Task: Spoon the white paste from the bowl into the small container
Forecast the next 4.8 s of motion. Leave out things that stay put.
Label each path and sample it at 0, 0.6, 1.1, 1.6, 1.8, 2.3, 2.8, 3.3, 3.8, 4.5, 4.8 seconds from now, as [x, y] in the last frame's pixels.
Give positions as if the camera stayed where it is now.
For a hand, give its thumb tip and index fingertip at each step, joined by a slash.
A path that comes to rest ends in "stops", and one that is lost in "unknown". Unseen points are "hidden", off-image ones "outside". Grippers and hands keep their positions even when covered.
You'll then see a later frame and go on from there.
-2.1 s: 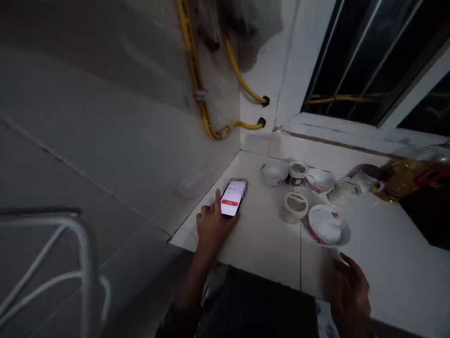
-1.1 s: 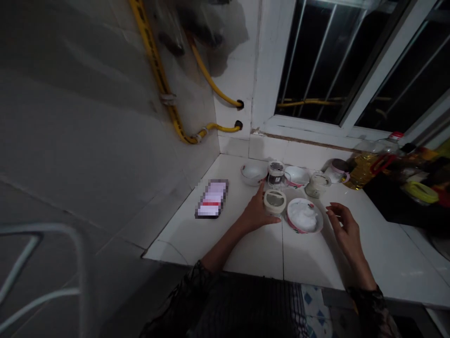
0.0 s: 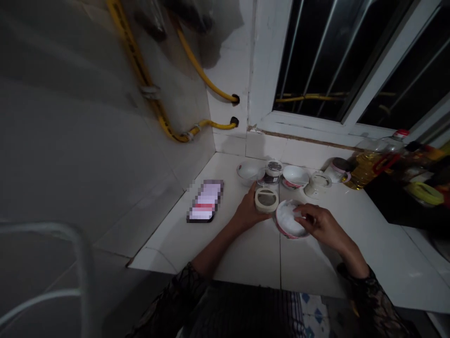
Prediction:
small white plastic spoon: [298, 214] [304, 208] [304, 204] [305, 204] [305, 205] [304, 205] [305, 204] stops
left hand: [272, 217]/[257, 180] [271, 217]/[256, 180] [271, 217]/[256, 180] [271, 216]/[258, 180] [272, 217]/[258, 180] [273, 217]/[260, 179] [272, 218]/[260, 180] [272, 218]/[260, 182] [271, 216]/[263, 190] [267, 209]/[260, 190] [263, 209]/[259, 192]
right hand: [296, 218]/[293, 213] [311, 198]/[306, 207] [313, 201]/[306, 206] [311, 197]/[308, 202] [309, 198]/[308, 204] [311, 197]/[310, 202] [314, 197]/[312, 202] [315, 196]/[314, 200] stops

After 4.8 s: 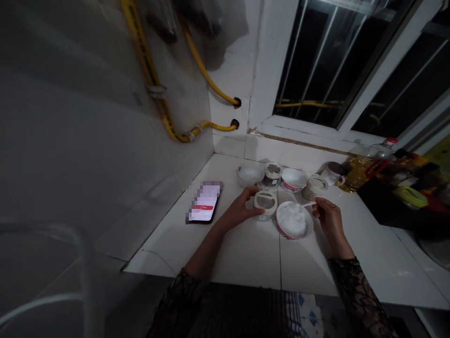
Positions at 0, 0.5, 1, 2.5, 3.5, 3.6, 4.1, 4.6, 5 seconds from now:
small cream-rimmed container: [265, 205] [265, 207] [273, 207] stops
small white plastic spoon: [307, 205] [289, 195] [291, 201] [309, 210] [309, 210] [310, 208] [313, 210] [308, 203] [291, 205]
left hand: [264, 210]/[259, 194] [262, 209]/[259, 197] [271, 210]/[267, 198] [268, 212]/[268, 198] [271, 217]/[270, 200] [270, 213]/[269, 199] [270, 213]/[270, 202] [271, 216]/[273, 195] [271, 216]/[273, 196]
right hand: [315, 199]/[313, 202] [302, 190]/[296, 193] [302, 197]/[296, 200] [316, 201]/[314, 206] [315, 202]/[313, 206] [318, 202]/[314, 205] [322, 203]/[319, 206] [319, 198]/[314, 200] [304, 206]/[296, 207]

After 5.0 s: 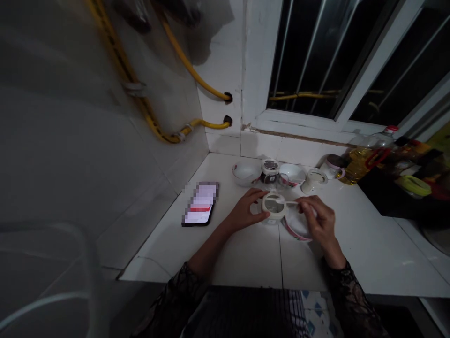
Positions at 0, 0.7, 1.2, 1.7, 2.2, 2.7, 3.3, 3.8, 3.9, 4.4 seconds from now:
small white plastic spoon: [290, 202] [310, 205] [311, 205] [311, 205] [312, 204] [282, 205] [300, 212] [300, 214] [301, 214] [305, 209]
right hand: [302, 203]/[295, 204] [319, 195]/[316, 200] [320, 196]/[317, 199] [320, 196]/[316, 200] [320, 196]/[317, 200] [291, 204]/[287, 205] [305, 202]/[303, 208] [304, 204]/[302, 211] [305, 204]/[302, 209] [312, 199]/[309, 205]

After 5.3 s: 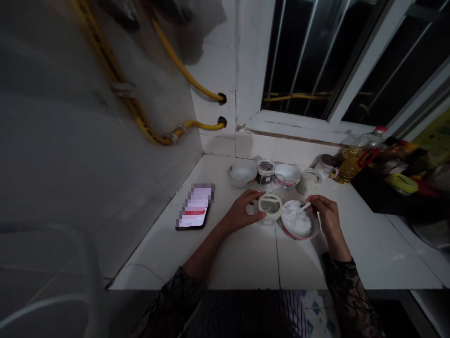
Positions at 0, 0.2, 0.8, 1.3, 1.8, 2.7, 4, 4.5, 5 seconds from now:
small white plastic spoon: [303, 208] [306, 206] [308, 207] [304, 208] [305, 207] [307, 205] [303, 205] [304, 198] [305, 197]

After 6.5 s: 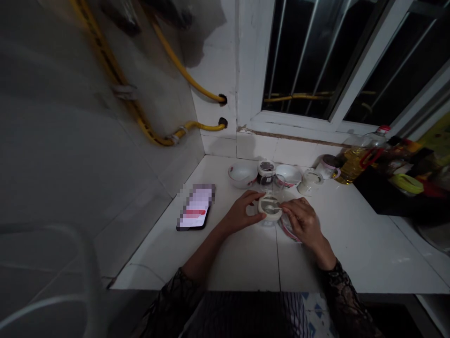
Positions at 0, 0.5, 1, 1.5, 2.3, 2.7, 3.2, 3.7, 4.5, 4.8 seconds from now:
small white plastic spoon: [276, 207] [301, 208] [301, 209] [299, 210] [305, 206] [293, 199] [304, 202] [304, 205] [292, 196] [294, 200]
right hand: [285, 209]/[280, 211] [308, 198]/[304, 203] [306, 199]/[305, 204] [303, 200]/[303, 207] [312, 195]/[314, 209] [307, 193]/[304, 204] [312, 195]/[309, 205] [311, 194]/[312, 208] [306, 189]/[303, 202] [307, 196]/[304, 204]

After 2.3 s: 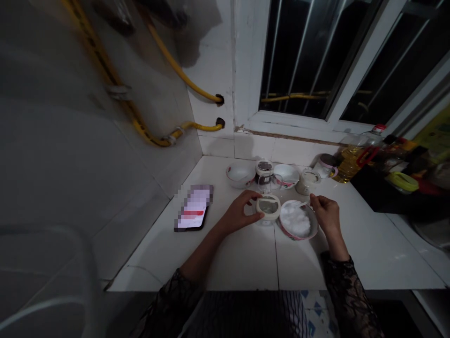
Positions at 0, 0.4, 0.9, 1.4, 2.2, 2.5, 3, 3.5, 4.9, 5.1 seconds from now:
small white plastic spoon: [303, 205] [291, 198] [302, 201] [302, 204] [290, 195] [291, 199] [295, 208] [302, 202] stops
right hand: [310, 194]/[312, 208] [305, 192]/[301, 203] [309, 194]/[307, 204] [309, 193]/[310, 207] [304, 188]/[301, 200] [304, 194]/[302, 203] [299, 196]/[300, 207] [308, 193]/[310, 207] stops

